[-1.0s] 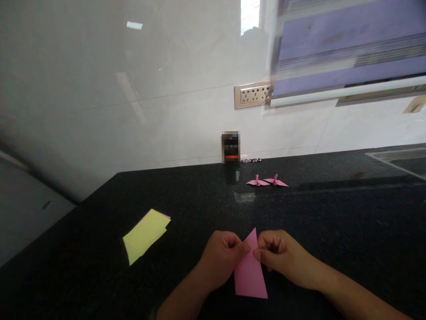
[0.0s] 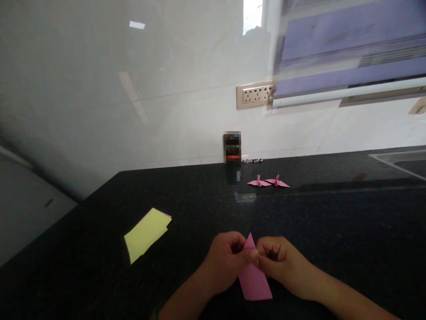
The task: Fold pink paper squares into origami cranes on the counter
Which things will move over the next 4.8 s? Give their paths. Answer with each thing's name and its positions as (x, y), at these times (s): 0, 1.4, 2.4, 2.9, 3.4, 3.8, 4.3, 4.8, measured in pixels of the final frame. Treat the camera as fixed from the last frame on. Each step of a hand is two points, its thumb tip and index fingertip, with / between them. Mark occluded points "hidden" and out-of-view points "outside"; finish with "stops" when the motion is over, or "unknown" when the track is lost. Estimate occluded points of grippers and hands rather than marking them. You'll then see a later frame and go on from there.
pink origami paper sheet: (254, 274) (255, 259) (251, 235) (247, 249) (240, 250) stops
left hand: (254, 252)/(250, 258) (253, 245)/(250, 258) (243, 232)/(248, 230) (244, 238)/(251, 237) (240, 235)/(244, 233) (239, 235)/(243, 234) (239, 234)/(242, 233) (234, 225)/(241, 237)
right hand: (251, 255)/(266, 267) (254, 245)/(268, 257) (267, 225)/(265, 216) (262, 241)/(248, 234) (260, 251)/(242, 239) (256, 256)/(239, 245) (255, 255)/(241, 247) (256, 253)/(242, 246)

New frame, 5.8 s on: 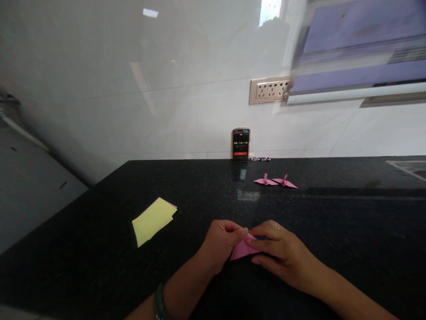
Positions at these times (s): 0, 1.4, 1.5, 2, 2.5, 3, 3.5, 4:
pink origami paper sheet: (243, 247) (248, 248) (248, 245) (250, 250) (249, 250) (245, 276) (247, 280) hidden
left hand: (250, 230)/(249, 237) (252, 231)/(252, 240) (250, 227)/(249, 237) (242, 234)/(256, 234) (244, 244)/(255, 255) (263, 251)/(263, 272) (273, 268)/(273, 266) (272, 260)/(273, 252)
right hand: (257, 256)/(247, 247) (264, 244)/(265, 256) (265, 242)/(265, 253) (267, 269)/(276, 290) outside/(267, 316) outside outside outside

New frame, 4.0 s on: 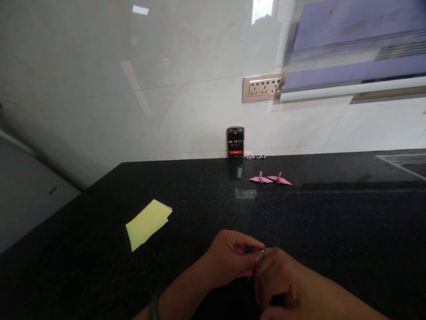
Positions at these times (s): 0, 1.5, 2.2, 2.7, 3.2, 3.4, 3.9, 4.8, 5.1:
pink origami paper sheet: hidden (245, 240) (251, 234) (251, 232) (251, 236) (251, 234) (249, 232) (254, 233) (263, 243)
left hand: (266, 259)/(267, 251) (247, 230)/(246, 234) (245, 228)/(246, 232) (244, 225)/(243, 230) (243, 225)/(245, 233) (243, 224)/(244, 231) (241, 222)/(242, 229) (243, 225)/(244, 229) (253, 236)/(257, 241)
right hand: outside (256, 234)/(258, 236) (264, 247)/(249, 243) (259, 234)/(251, 235) (258, 239)/(249, 238) (259, 236)/(248, 236) (257, 241)/(247, 235) (260, 237)/(251, 234) (258, 243)/(255, 241)

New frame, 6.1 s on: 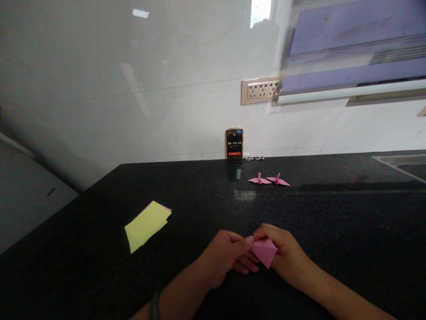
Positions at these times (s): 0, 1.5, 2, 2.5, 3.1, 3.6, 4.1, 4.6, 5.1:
pink origami paper sheet: (264, 252) (255, 231) (260, 236) (259, 238) (253, 228) (249, 225) (245, 224) (246, 228) (248, 226)
left hand: (253, 236)/(261, 254) (257, 243)/(256, 251) (261, 252)/(261, 264) (267, 257)/(263, 266) (259, 242)/(260, 252) (256, 237)/(255, 250) (251, 230)/(259, 255) (258, 238)/(254, 253) (245, 226)/(246, 251)
right hand: (259, 249)/(255, 249) (261, 228)/(259, 230) (251, 248)/(250, 241) (263, 227)/(260, 235) (255, 239)/(256, 246) (266, 222)/(266, 229) (255, 235)/(257, 243) (253, 240)/(255, 252) (254, 239)/(260, 251)

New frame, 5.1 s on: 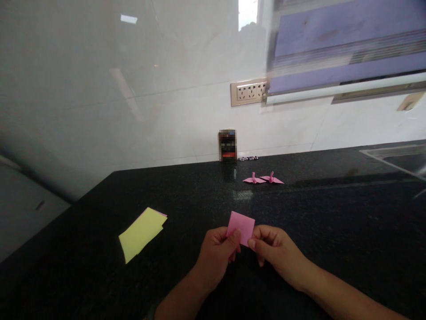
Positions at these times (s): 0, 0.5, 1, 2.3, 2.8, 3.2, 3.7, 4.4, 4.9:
pink origami paper sheet: (241, 228) (242, 227) (253, 249) (241, 237) (242, 235) (245, 239) (242, 241) stops
left hand: (238, 227)/(239, 253) (240, 229)/(241, 236) (249, 248)/(246, 257) (237, 228)/(243, 231) (237, 228)/(244, 228) (239, 230)/(247, 228) (235, 227)/(245, 230) stops
right hand: (247, 240)/(253, 251) (247, 237)/(252, 244) (251, 233)/(253, 239) (250, 235)/(255, 232) (252, 234)/(254, 236) (256, 235)/(248, 231) (258, 244)/(243, 238) (254, 246)/(241, 242) (252, 246)/(241, 241)

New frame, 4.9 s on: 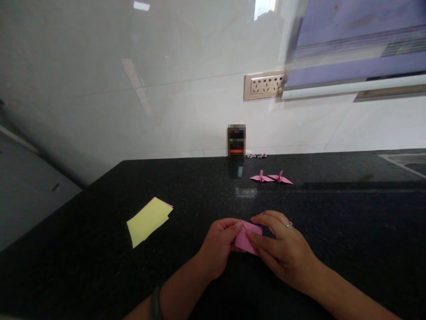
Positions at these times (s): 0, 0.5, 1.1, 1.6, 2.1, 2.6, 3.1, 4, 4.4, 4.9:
pink origami paper sheet: (248, 238) (246, 236) (250, 240) (250, 241) (248, 243) (256, 236) (258, 245) (247, 229) (246, 227) (253, 229)
left hand: (243, 223)/(251, 228) (245, 224)/(247, 229) (248, 227)/(249, 232) (250, 230)/(249, 235) (239, 217)/(246, 236) (251, 232)/(251, 238) (257, 238)/(256, 247) (244, 223)/(249, 230) (244, 223)/(249, 227) (252, 229)/(259, 231)
right hand: (260, 242)/(249, 236) (256, 247)/(246, 239) (248, 239)/(256, 250) (248, 242)/(257, 250) (249, 245)/(259, 253) (259, 226)/(261, 241) (254, 234)/(256, 244) (257, 247)/(252, 223) (259, 241)/(251, 235) (263, 228)/(258, 232)

